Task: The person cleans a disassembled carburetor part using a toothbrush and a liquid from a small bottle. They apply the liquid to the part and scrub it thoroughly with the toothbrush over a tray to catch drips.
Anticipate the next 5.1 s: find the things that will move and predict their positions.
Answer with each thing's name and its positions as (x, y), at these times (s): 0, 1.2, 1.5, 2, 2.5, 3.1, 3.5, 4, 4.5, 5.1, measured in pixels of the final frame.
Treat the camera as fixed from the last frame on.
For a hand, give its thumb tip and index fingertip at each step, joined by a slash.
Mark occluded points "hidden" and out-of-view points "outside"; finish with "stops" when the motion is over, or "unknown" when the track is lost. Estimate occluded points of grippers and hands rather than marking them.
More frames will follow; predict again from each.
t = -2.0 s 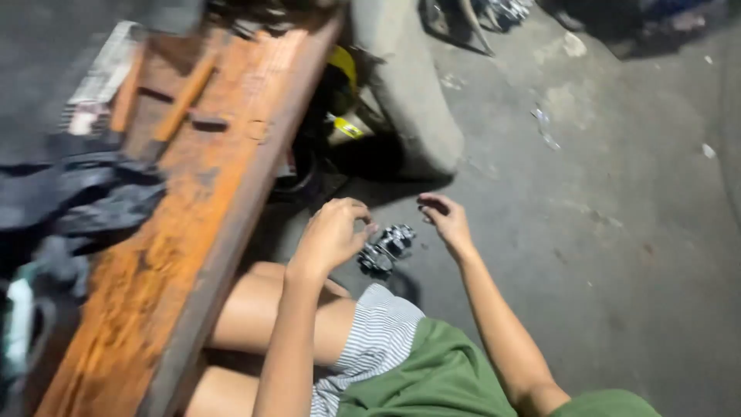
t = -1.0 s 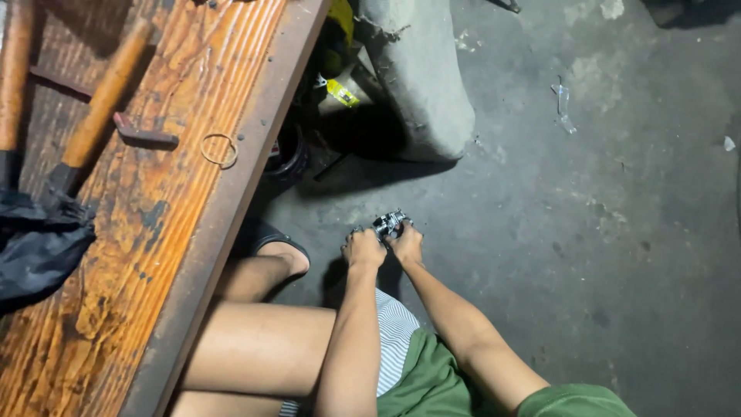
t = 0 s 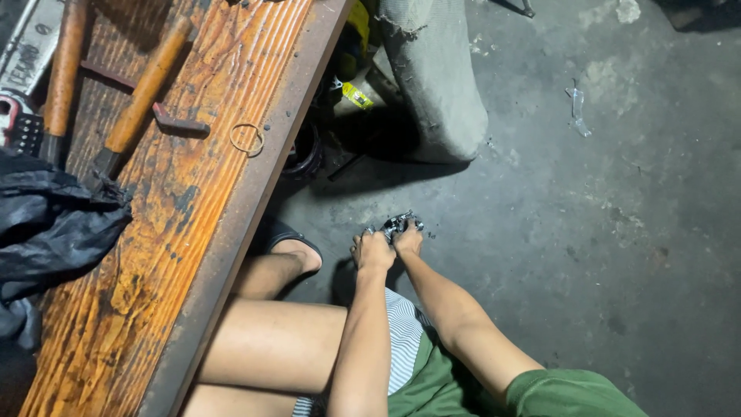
dark metal carburetor: (402, 225) (420, 213) (416, 236) (320, 386) hidden outside outside outside outside outside
screwdriver with American flag handle: (14, 127) (14, 127) (14, 127) (14, 127) (14, 127) (14, 127) (14, 127) (14, 127) (14, 127) (124, 77)
left hand: (391, 242)/(384, 242) (380, 240)/(376, 233) (377, 230)/(369, 212) (365, 398)/(356, 357) outside outside outside outside/(5, 364) outside outside
right hand: (396, 232)/(408, 220) (422, 219)/(430, 202) (426, 237)/(434, 221) (406, 300)/(421, 281) (231, 336)/(204, 338) (159, 342)/(133, 352) (176, 314)/(157, 323) (136, 301)/(110, 319) (66, 333)/(49, 338) (122, 86)/(50, 85)

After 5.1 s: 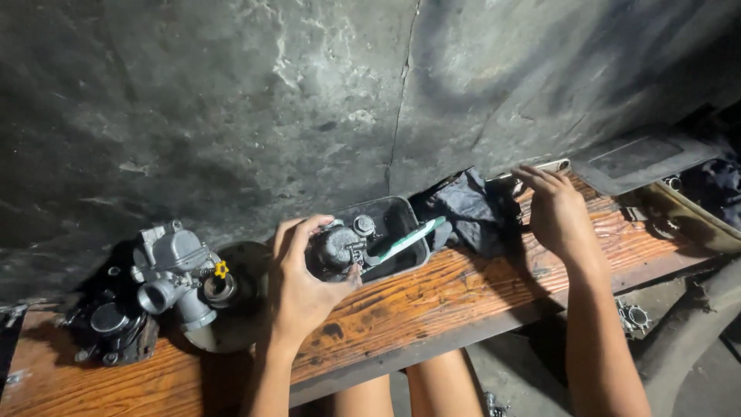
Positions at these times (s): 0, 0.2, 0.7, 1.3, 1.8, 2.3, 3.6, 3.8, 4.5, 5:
dark metal carburetor: (343, 247) (343, 251) (341, 252) (325, 251) (312, 256) (307, 256) (308, 248) stops
screwdriver with American flag handle: (573, 240) (562, 228) (536, 200) (431, 148) (397, 187) (385, 198) (357, 207) (371, 204) (387, 196) (379, 198)
left hand: (355, 272)/(331, 220) (357, 276)/(335, 220) (352, 276)/(333, 224) (336, 279)/(326, 221) (330, 278)/(306, 213) (334, 278)/(301, 214) (331, 270)/(282, 219) (333, 275)/(284, 218) stops
right hand: (534, 195)/(511, 174) (516, 212)/(500, 180) (534, 224)/(534, 182) (467, 145)/(481, 70) (423, 178)/(433, 126) (406, 196)/(421, 143) (400, 203)/(385, 168) (426, 203)/(402, 172) (408, 189)/(425, 151) (411, 204)/(416, 148)

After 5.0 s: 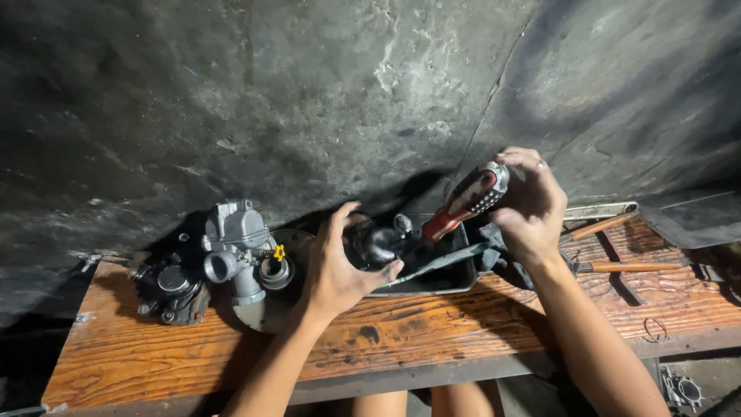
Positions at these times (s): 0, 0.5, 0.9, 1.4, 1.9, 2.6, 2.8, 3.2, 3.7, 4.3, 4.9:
left hand: (399, 269)/(358, 205) (397, 268)/(357, 205) (397, 266)/(357, 204) (393, 266)/(354, 205) (400, 273)/(359, 208) (397, 268)/(360, 210) (397, 268)/(370, 218) (399, 266)/(386, 226) (399, 270)/(383, 231) (397, 269)/(365, 223) (397, 266)/(368, 222)
right hand: (492, 214)/(501, 159) (487, 211)/(508, 168) (485, 210)/(506, 161) (476, 203)/(514, 152) (472, 221)/(499, 165) (466, 217)/(496, 172) (461, 217)/(492, 174) (471, 216)/(497, 170) (467, 214)/(495, 168) (470, 226)/(507, 179) (473, 218)/(501, 165)

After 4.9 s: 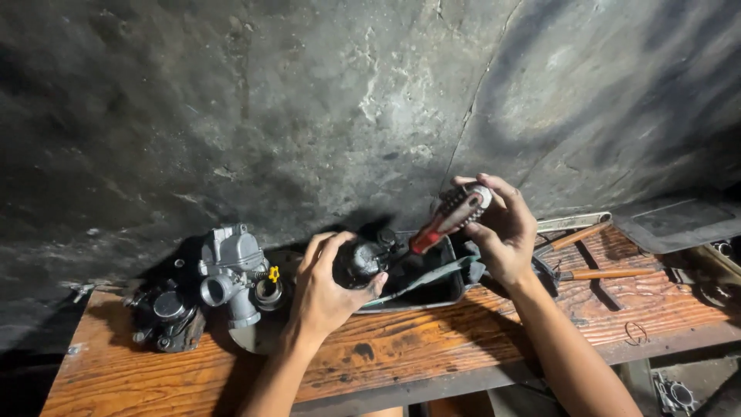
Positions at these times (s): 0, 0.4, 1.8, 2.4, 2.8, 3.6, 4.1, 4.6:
screwdriver with American flag handle: (448, 221) (452, 220) (427, 215) (446, 224) (443, 219) (467, 206) (467, 226) (492, 206)
right hand: (452, 229)/(474, 180) (445, 231)/(488, 176) (450, 231)/(457, 175) (442, 244)/(476, 188) (457, 223)/(477, 168) (472, 198)/(495, 167) (491, 222)/(498, 201) (523, 200)/(542, 182)

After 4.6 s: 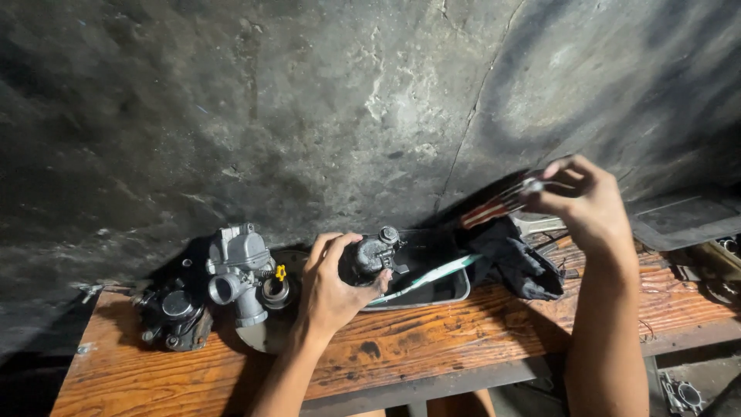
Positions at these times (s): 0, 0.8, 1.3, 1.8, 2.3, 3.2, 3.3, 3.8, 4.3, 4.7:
screwdriver with American flag handle: (498, 205) (513, 226) (509, 244) (508, 250) stops
left hand: (390, 273)/(361, 236) (391, 277)/(362, 241) (389, 275)/(362, 240) (388, 273)/(360, 237) (389, 272)/(362, 237) (388, 272)/(361, 237) (387, 272)/(361, 237) (386, 278)/(359, 213) (385, 274)/(360, 213) (390, 276)/(362, 225)
right hand: (529, 199)/(548, 181) (552, 223)/(558, 208) (542, 251)/(552, 224) (391, 284)/(400, 266) (397, 276)/(399, 265) (405, 264)/(410, 260) (409, 262)/(415, 260) (400, 332)/(380, 326) (347, 332)/(327, 313) (419, 271)/(427, 265)

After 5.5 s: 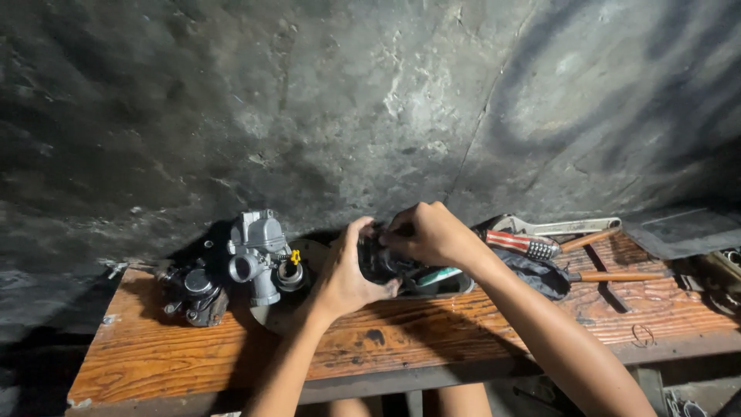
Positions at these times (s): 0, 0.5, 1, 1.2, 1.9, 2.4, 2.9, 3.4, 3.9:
dark metal carburetor: (382, 255) (385, 257) (396, 256) (394, 252) (379, 254) (383, 256) (387, 257) (391, 260) (396, 260)
left hand: (397, 288)/(371, 220) (401, 285)/(373, 217) (401, 283)/(373, 217) (400, 282)/(370, 213) (394, 278)/(387, 230) (396, 282)/(375, 225) (402, 279)/(373, 241) (403, 286)/(382, 233) (409, 285)/(387, 231)
right hand: (386, 247)/(394, 239) (386, 241)/(398, 236) (381, 236)/(394, 227) (402, 230)/(404, 224) (407, 275)/(413, 258) (394, 281)/(412, 266) (435, 257)/(426, 245) (426, 261)/(424, 252) (426, 257)/(426, 251)

